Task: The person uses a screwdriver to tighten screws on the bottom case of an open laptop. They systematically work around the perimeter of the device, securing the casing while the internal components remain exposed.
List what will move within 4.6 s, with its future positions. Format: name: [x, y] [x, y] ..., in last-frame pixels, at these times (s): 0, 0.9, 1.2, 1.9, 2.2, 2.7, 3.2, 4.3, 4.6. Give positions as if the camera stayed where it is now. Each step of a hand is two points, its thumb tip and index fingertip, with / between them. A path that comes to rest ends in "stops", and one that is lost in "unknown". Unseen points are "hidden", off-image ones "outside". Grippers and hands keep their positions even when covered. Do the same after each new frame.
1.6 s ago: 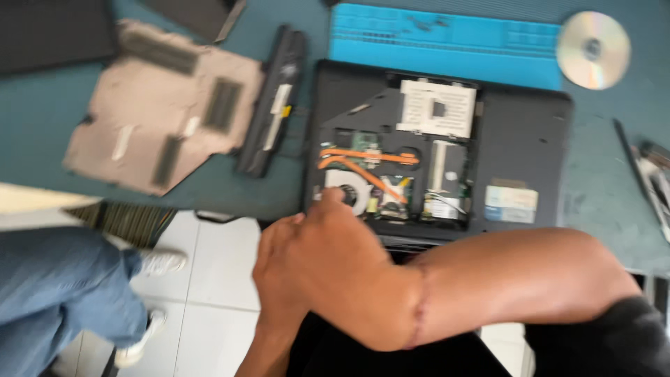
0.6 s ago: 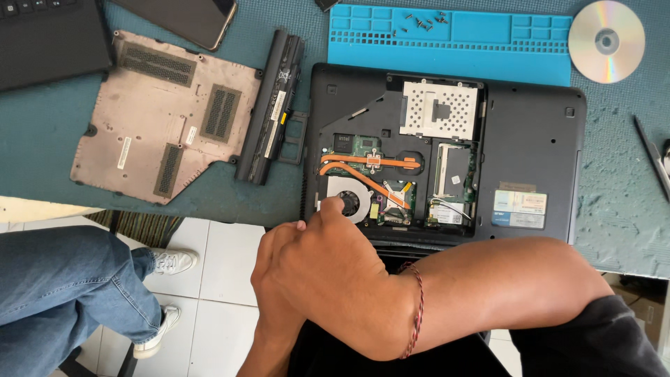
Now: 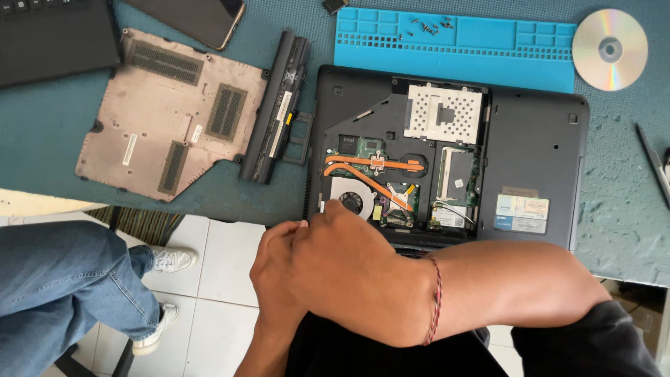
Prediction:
black and red screwdriver with a yellowish collar: hidden [442, 207] [594, 191] [602, 207] [604, 201] [597, 194] [600, 197] [617, 191] [620, 191]
left hand: [306, 247]/[297, 228] [330, 246]/[311, 227] [335, 243]/[324, 237] [377, 244]/[349, 191] [370, 247]/[350, 197] stops
right hand: [306, 264]/[298, 241] [444, 218]/[436, 195] [618, 201]/[615, 190] [599, 209]/[618, 217] [607, 205]/[622, 202] [598, 199]/[613, 198] [602, 201]/[616, 199] [613, 197]/[623, 192] [616, 200]/[627, 196]

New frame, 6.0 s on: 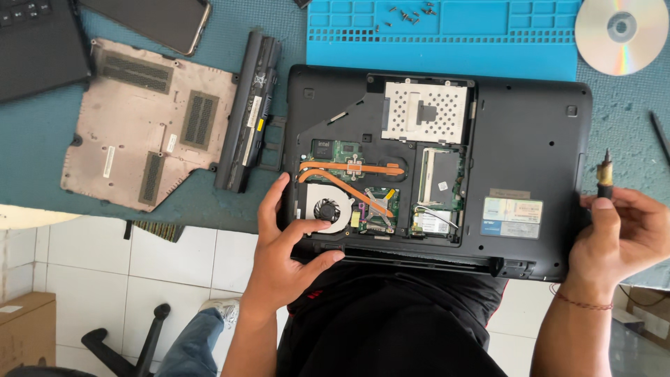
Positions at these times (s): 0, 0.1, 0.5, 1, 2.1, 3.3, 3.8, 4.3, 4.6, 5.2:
black and red screwdriver with a yellowish collar: [604, 191] [604, 191] [602, 190] [602, 192] [606, 159] [599, 151] stops
left hand: [338, 250]/[328, 230] [338, 251]/[328, 229] [338, 250]/[323, 224] [339, 251]/[313, 226] [345, 251]/[325, 199] [344, 249]/[327, 203] [343, 249]/[328, 203] [344, 251]/[323, 212] [344, 250]/[323, 214] [344, 251]/[325, 209]
right hand: [603, 197]/[615, 194] [603, 197]/[614, 194] [601, 197]/[610, 192] [602, 201]/[609, 192] [606, 167]/[618, 146] [598, 161]/[609, 149] [597, 160]/[608, 149] [597, 158]/[606, 151] [596, 159]/[606, 151] [595, 168]/[603, 153]

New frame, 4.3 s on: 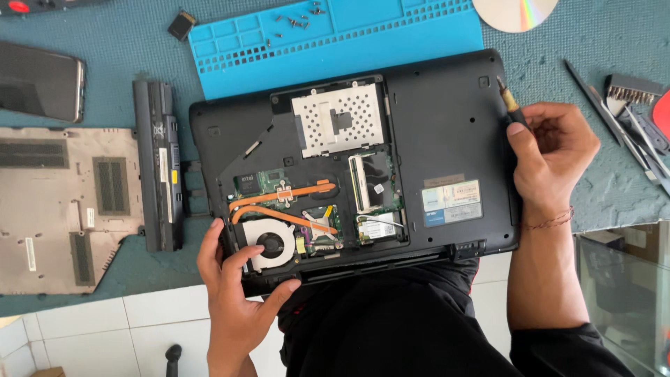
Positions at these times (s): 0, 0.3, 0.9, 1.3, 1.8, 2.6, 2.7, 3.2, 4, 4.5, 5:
black and red screwdriver with a yellowish collar: [517, 117] [516, 118] [517, 119] [517, 120] [513, 116] [515, 119] [515, 117] [513, 120] [455, 70] [390, 91] [419, 58]
right hand: [518, 123]/[524, 114] [517, 124]/[524, 114] [518, 133]/[522, 116] [517, 130]/[522, 114] [512, 123]/[517, 110] [512, 125]/[521, 114] [511, 123]/[521, 114] [509, 124]/[519, 114] [447, 79]/[475, 53] [390, 103]/[393, 105] [425, 66]/[453, 42]

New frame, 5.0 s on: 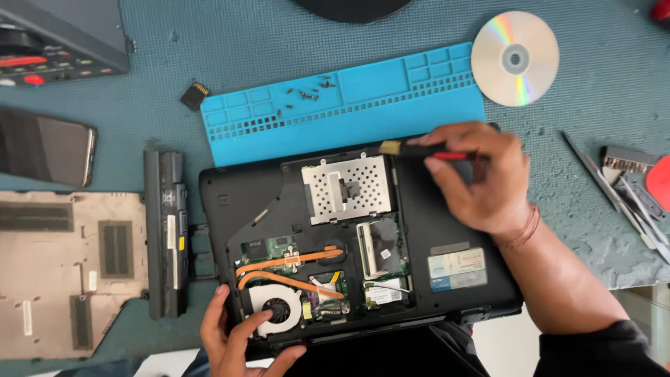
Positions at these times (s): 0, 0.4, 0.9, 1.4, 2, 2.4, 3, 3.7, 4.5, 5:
black and red screwdriver with a yellowish collar: [427, 152] [414, 153] [412, 155] [415, 155] [419, 156] [415, 156] [408, 123] [426, 177] [462, 373] [463, 374]
left hand: [299, 343]/[268, 314] [301, 349]/[270, 316] [300, 349]/[270, 316] [301, 352]/[270, 317] [301, 350]/[271, 316] [301, 351]/[272, 317] [301, 355]/[273, 318] [284, 362]/[255, 327] outside outside
right hand: [432, 157]/[461, 144] [417, 154]/[443, 146] [418, 156]/[445, 150] [421, 155]/[448, 150] [424, 157]/[449, 152] [421, 156]/[447, 151] [409, 117]/[433, 107] [427, 168]/[453, 164] outside/[487, 370] [472, 376]/[486, 368]

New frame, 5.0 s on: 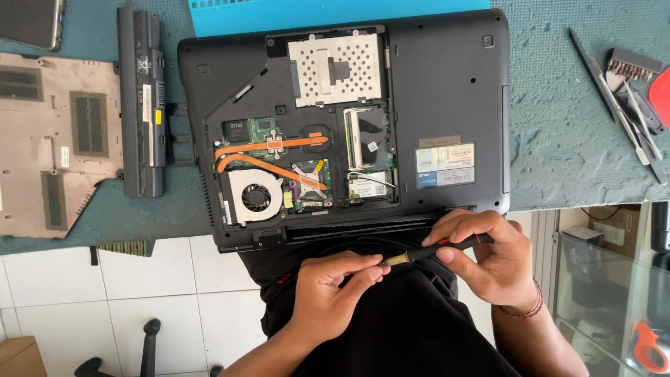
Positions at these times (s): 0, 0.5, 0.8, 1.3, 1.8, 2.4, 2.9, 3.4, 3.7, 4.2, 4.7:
black and red screwdriver with a yellowish collar: [434, 249] [441, 254] [443, 259] [485, 238] [473, 204] [458, 210] [459, 214] [450, 225] [444, 222] [447, 219] [448, 216]
left hand: [379, 271]/[382, 261] [388, 278]/[389, 267] [390, 276]/[387, 269] [400, 285]/[370, 212] [423, 274]/[413, 249] [427, 290]/[421, 257] [432, 283]/[424, 252] [433, 285]/[423, 253] [430, 284]/[420, 255] [423, 280]/[415, 245] [422, 279]/[420, 231]
right hand: [443, 251]/[457, 242] [454, 250]/[467, 246] [449, 267]/[464, 252] [511, 246]/[516, 233] [463, 209]/[477, 189] [452, 214]/[462, 198] [438, 220]/[456, 213] [446, 240]/[433, 224] [419, 227]/[484, 236] [436, 226]/[493, 234] [433, 225]/[492, 226]

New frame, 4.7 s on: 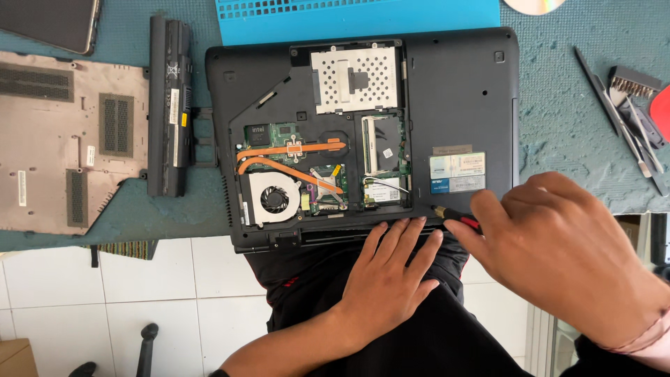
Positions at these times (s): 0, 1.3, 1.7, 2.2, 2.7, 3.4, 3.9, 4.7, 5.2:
left hand: [436, 282]/[437, 234] [441, 282]/[431, 225] [443, 280]/[431, 225] [442, 279]/[432, 226] [443, 281]/[432, 226] [442, 278]/[430, 224] [442, 277]/[430, 223] [414, 276]/[409, 257] [292, 220]/[247, 185]
right hand: [451, 227]/[509, 229] [462, 241]/[469, 204] [462, 244]/[487, 219] [480, 239]/[486, 230] [461, 235]/[509, 234] [464, 233]/[492, 231] [459, 230]/[507, 220] [465, 242]/[479, 206] [471, 240]/[480, 228]

